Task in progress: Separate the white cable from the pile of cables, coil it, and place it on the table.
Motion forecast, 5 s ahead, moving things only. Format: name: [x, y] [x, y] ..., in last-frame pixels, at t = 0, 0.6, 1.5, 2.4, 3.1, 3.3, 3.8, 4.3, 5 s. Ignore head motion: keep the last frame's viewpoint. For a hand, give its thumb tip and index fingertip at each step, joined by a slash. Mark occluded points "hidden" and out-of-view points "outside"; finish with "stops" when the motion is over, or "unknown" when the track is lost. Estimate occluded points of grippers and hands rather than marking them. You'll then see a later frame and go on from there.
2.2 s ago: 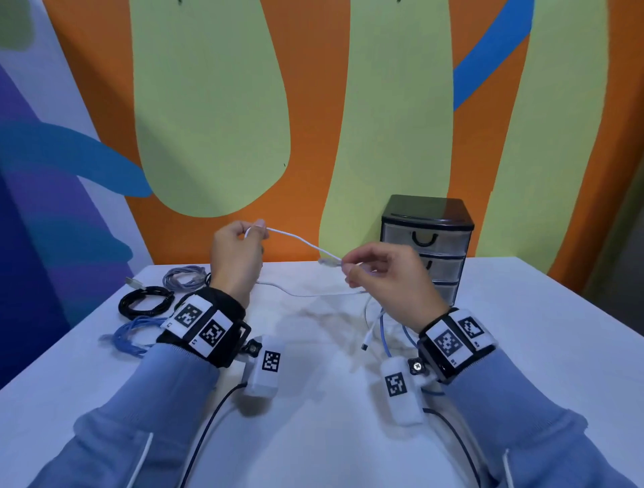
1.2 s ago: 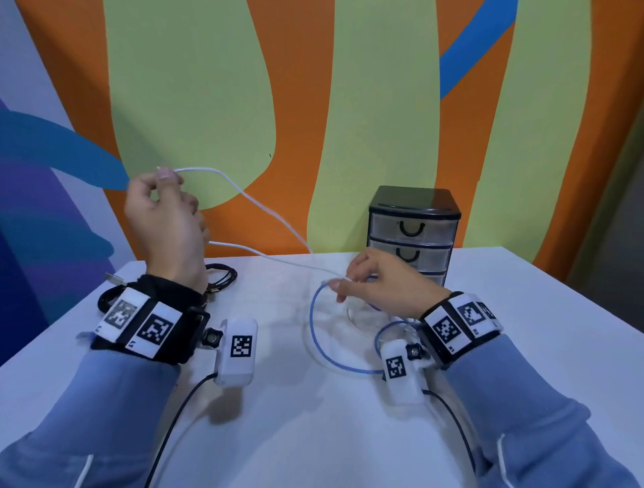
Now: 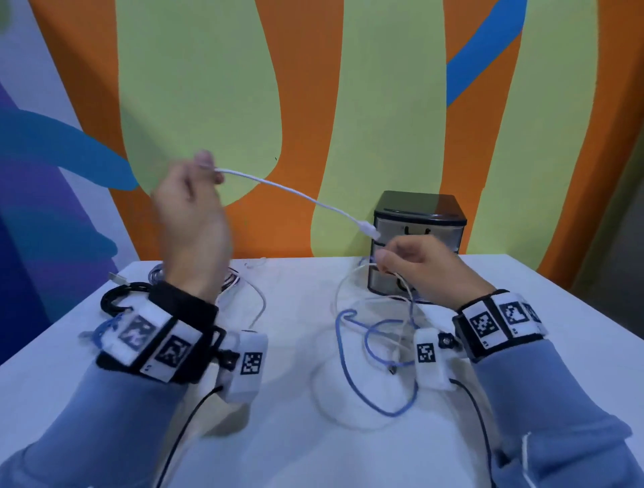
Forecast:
white USB cable: [267, 182] [328, 248] [392, 269] [354, 218] [335, 247] [331, 248] [335, 252] [335, 255] [334, 261]
blue cable with clear plugs: [357, 367] [307, 369] stops
off-white translucent USB cable: [377, 302] [367, 322] stops
left hand: [200, 154]/[224, 183] [331, 228]/[325, 247] [365, 288]/[343, 309] [326, 242]/[334, 250] [312, 227]/[317, 218] [308, 228]/[315, 224] [321, 244]/[336, 226] [343, 257]/[332, 229] [325, 256]/[331, 238]
right hand: [380, 250]/[383, 271] [324, 247]/[317, 276] [401, 202]/[373, 193] [357, 217]/[326, 212] [340, 244]/[311, 254] [339, 240]/[331, 261] [345, 228]/[334, 246] [351, 226]/[346, 247] [341, 236]/[327, 248]

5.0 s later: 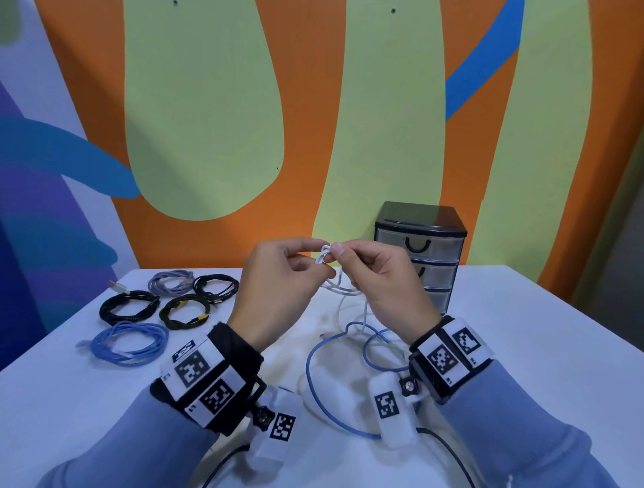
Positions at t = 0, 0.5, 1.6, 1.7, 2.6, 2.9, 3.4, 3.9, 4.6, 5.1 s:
white USB cable: [336, 272] [342, 254] [343, 254] [343, 251] [336, 282] [334, 267] [335, 261] [337, 260] [373, 234] [400, 225]
left hand: [327, 266]/[333, 249] [301, 256]/[319, 250] [326, 264]/[331, 234] [323, 272]/[327, 235] [316, 259]/[333, 247] [313, 247]/[323, 239] [326, 254]/[326, 236] [326, 261]/[328, 226] [344, 292]/[353, 275] [313, 320]/[314, 322]
right hand: [343, 247]/[329, 259] [364, 230]/[348, 249] [368, 229]/[355, 252] [371, 225]/[358, 246] [338, 250]/[329, 274] [350, 241]/[333, 257] [350, 237]/[334, 246] [355, 235]/[341, 249] [399, 210]/[382, 217] [431, 207]/[414, 209]

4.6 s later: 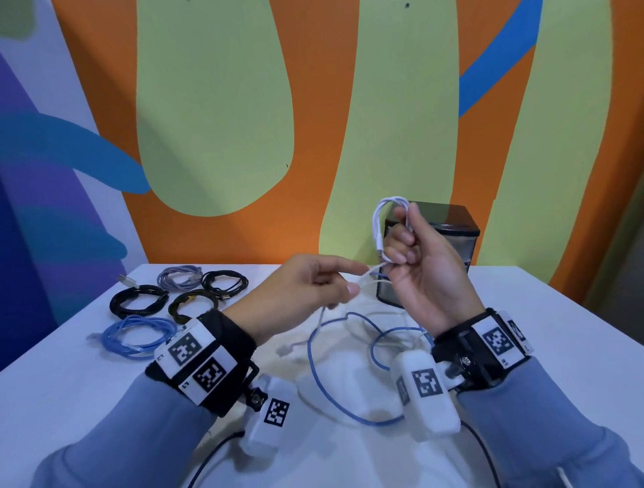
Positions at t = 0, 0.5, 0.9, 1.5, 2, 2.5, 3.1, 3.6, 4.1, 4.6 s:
white USB cable: [384, 231] [413, 223] [378, 255] [339, 270] [344, 274] [337, 281] [324, 281] [334, 278] [355, 266] [359, 255]
left hand: [354, 290]/[364, 273] [322, 317]/[324, 320] [292, 234]/[294, 229] [330, 247]/[334, 231] [332, 267]/[335, 252] [336, 265]/[345, 276] [330, 249]/[343, 266] [283, 219]/[295, 214] [337, 244]/[340, 271] [310, 228]/[327, 249]
right hand: [412, 208]/[395, 214] [445, 205]/[427, 206] [402, 224]/[383, 236] [362, 236]/[345, 249] [359, 236]/[345, 244] [350, 244]/[336, 255] [340, 255]/[325, 259] [345, 253]/[333, 264] [360, 245]/[354, 228] [387, 229]/[387, 249]

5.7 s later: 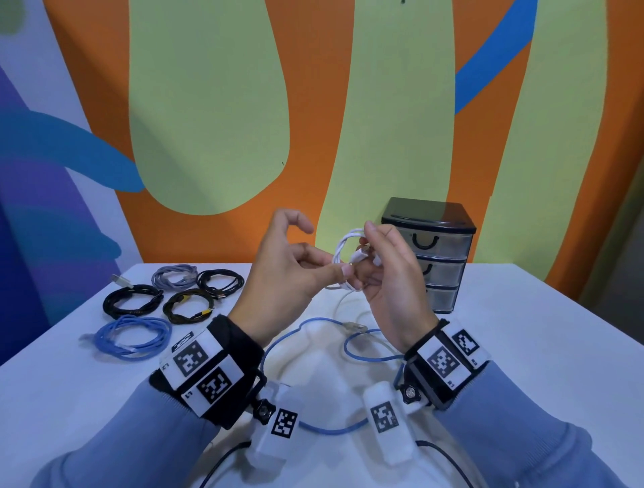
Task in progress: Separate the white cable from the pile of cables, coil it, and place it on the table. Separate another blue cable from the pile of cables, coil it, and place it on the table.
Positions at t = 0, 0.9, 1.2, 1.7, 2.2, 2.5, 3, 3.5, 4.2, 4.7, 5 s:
white USB cable: [348, 258] [335, 260] [331, 261] [347, 270] [356, 266] [360, 274] [335, 275] [317, 278] [262, 288] [265, 293] [268, 297]
blue cable with clear plugs: [330, 382] [330, 382] [330, 382] [330, 382] [330, 382] [330, 382] [330, 382] [330, 382] [305, 388] [292, 369] [312, 348]
left hand: [346, 269]/[316, 238] [300, 235]/[316, 245] [291, 229]/[308, 239] [324, 251]/[325, 244] [335, 254]/[336, 251] [345, 280]/[342, 276] [315, 265]/[316, 259] [307, 252]/[309, 235] [253, 275]/[248, 274] [335, 264]/[334, 282] [278, 203]/[282, 209]
right hand: [366, 229]/[365, 245] [354, 237]/[353, 244] [354, 240]/[339, 237] [354, 247]/[352, 238] [361, 246]/[359, 248] [351, 250]/[350, 251] [339, 253]/[342, 247] [328, 281]/[328, 270] [346, 337]/[348, 334] [374, 243]/[372, 238] [325, 274]/[350, 241]

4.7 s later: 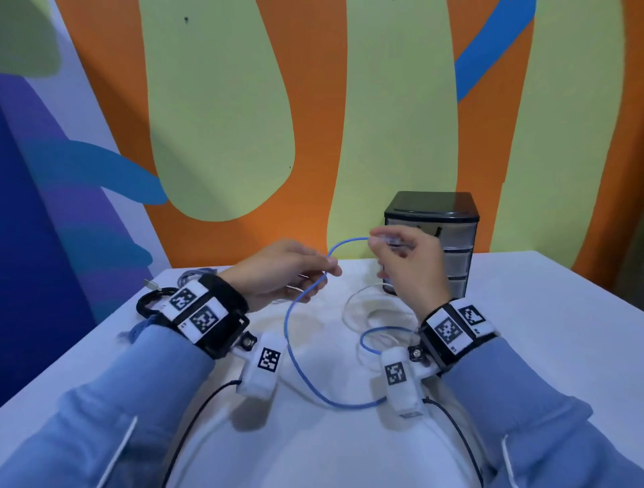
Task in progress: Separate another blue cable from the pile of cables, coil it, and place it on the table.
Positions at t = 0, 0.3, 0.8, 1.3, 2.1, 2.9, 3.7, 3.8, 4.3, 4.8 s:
blue cable with clear plugs: [294, 357] [310, 337] [330, 240] [324, 265] [339, 237] [338, 249] [337, 260] [337, 258] [333, 264] [324, 271]
off-white translucent USB cable: [367, 317] [367, 317] [398, 298] [369, 300] [346, 298] [345, 301] [340, 300] [338, 297] [336, 307] [324, 320]
left hand: [335, 259]/[336, 277] [278, 206]/[282, 211] [221, 210]/[226, 213] [317, 229]/[314, 219] [297, 236]/[305, 253] [312, 241]/[315, 254] [316, 240]/[316, 255] [318, 236]/[313, 255] [337, 258]/[330, 272] [335, 257]/[325, 274]
right hand: [373, 237]/[372, 233] [325, 269]/[350, 237] [399, 225]/[404, 237] [373, 234]/[378, 248] [377, 244]/[371, 225] [366, 248]/[347, 211] [362, 271]/[345, 231] [361, 266]/[350, 231] [341, 269]/[336, 229] [353, 281]/[328, 234]

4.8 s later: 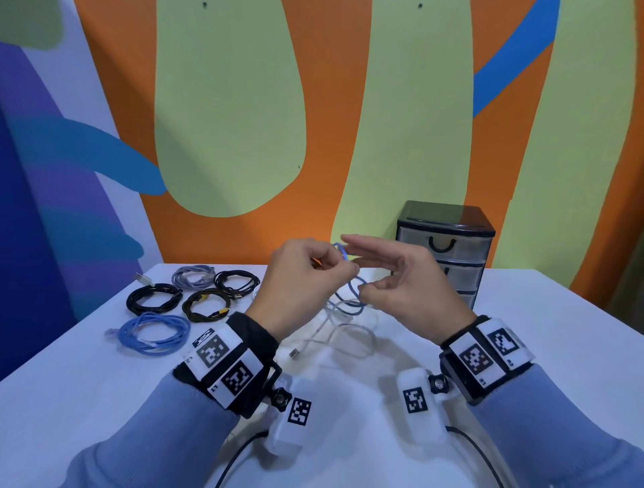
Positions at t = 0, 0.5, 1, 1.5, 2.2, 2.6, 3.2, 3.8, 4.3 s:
blue cable with clear plugs: [348, 277] [373, 236] [371, 241] [402, 288] [360, 228] [366, 267] [342, 203] [399, 284] [361, 251]
off-white translucent USB cable: [344, 330] [330, 311] [336, 312] [337, 343] stops
left hand: [353, 263]/[342, 280] [268, 234]/[282, 244] [247, 231]/[262, 234] [271, 236]/[269, 245] [331, 229]/[331, 251] [362, 275]/[369, 295] [306, 206]/[310, 212] [373, 305]/[377, 310] [342, 228]/[321, 244]
right hand: [367, 289]/[346, 238] [459, 240]/[477, 229] [509, 238]/[512, 247] [520, 217]/[515, 225] [382, 244]/[379, 243] [367, 242]/[353, 265] [382, 236]/[377, 265] [418, 218]/[389, 209] [374, 245]/[359, 274]

